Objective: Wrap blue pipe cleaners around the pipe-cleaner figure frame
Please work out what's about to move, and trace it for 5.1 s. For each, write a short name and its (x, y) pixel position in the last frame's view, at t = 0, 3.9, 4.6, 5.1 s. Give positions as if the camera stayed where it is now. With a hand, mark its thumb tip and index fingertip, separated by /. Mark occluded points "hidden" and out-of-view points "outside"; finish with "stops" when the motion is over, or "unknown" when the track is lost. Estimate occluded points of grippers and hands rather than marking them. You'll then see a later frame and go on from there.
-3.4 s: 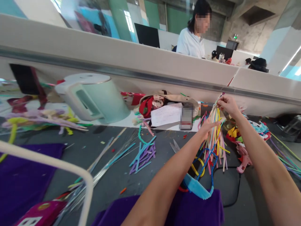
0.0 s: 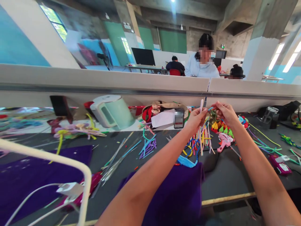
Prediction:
right hand: (215, 102)/(213, 106) (139, 156)/(140, 156) (133, 151)/(135, 152) (160, 131)/(160, 132)

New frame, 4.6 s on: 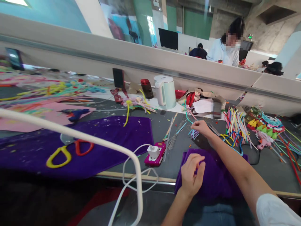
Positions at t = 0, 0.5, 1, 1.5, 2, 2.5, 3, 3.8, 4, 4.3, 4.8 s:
blue pipe-cleaner figure frame: (234, 146) (234, 146) (234, 146) (229, 144) (243, 146) (233, 132) (207, 116) (209, 117) stops
light blue pipe cleaner: hidden hidden hidden hidden hidden hidden hidden hidden (248, 127) (262, 124) (242, 116)
left hand: (201, 168)/(203, 163) (203, 158)/(205, 159) (201, 155)/(203, 152) (214, 150)/(214, 143) (224, 144)/(223, 143) (226, 140)/(228, 140) (211, 126)/(209, 124) (212, 127)/(210, 123) stops
right hand: (192, 127)/(192, 129) (209, 115)/(208, 116) (226, 128)/(225, 128) (239, 142)/(241, 139) (250, 138)/(249, 136) (249, 128)/(246, 124) (232, 125)/(229, 122) (245, 128)/(241, 124) (247, 127)/(245, 125) (264, 124)/(263, 124) (260, 125)/(257, 126)

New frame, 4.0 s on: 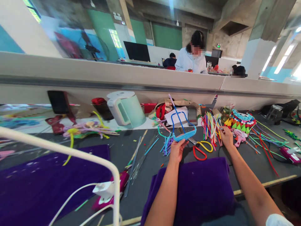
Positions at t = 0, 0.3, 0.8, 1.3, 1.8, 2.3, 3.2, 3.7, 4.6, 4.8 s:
light blue pipe cleaner: (222, 130) (231, 125) (213, 120) (207, 128) (202, 130) (203, 129) (207, 127) (205, 128) (198, 131) (195, 132)
right hand: (221, 130)/(220, 128) (232, 125)/(232, 124) (230, 125)/(229, 127) (219, 127)/(218, 128) (210, 127)/(209, 128) (200, 130)/(199, 131) (208, 127)/(207, 129) (206, 127)/(205, 130) (202, 129)/(202, 130) (200, 130)/(200, 130)

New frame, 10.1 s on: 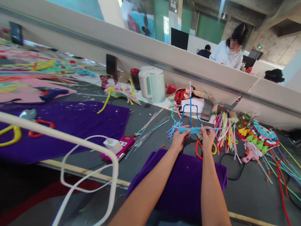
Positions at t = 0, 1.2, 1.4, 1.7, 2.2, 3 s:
blue pipe-cleaner figure frame: (191, 122) (196, 122) (197, 122) (199, 123) (198, 123) (195, 124)
light blue pipe cleaner: (209, 129) (172, 140) (173, 138) (174, 141) (175, 136) (191, 156)
left hand: (191, 130)/(189, 126) (193, 135)/(190, 134) unknown
right hand: (204, 128)/(204, 128) (189, 132)/(187, 127) (187, 133)/(185, 128) (192, 131)/(188, 129) (194, 130)/(191, 129) (197, 130)/(194, 130)

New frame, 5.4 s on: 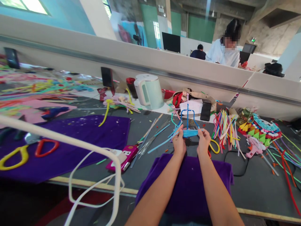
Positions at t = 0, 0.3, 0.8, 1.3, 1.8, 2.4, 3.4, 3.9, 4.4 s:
blue pipe-cleaner figure frame: (189, 125) (189, 125) (189, 125) (189, 125) (198, 125) (207, 142) (191, 126) stops
light blue pipe cleaner: (166, 141) (164, 139) (167, 140) (168, 141) (175, 148) (185, 161) (170, 144) stops
left hand: (182, 129)/(183, 126) (183, 129)/(182, 125) (187, 130)/(185, 129) (188, 131)/(187, 131) (195, 134)/(193, 134) (199, 140)/(199, 139) (192, 132)/(191, 132) stops
right hand: (200, 130)/(199, 131) (200, 130)/(200, 132) (200, 129)/(200, 131) (202, 129)/(202, 130) (204, 129)/(205, 131) (209, 129)/(207, 125) (205, 128)/(206, 131) stops

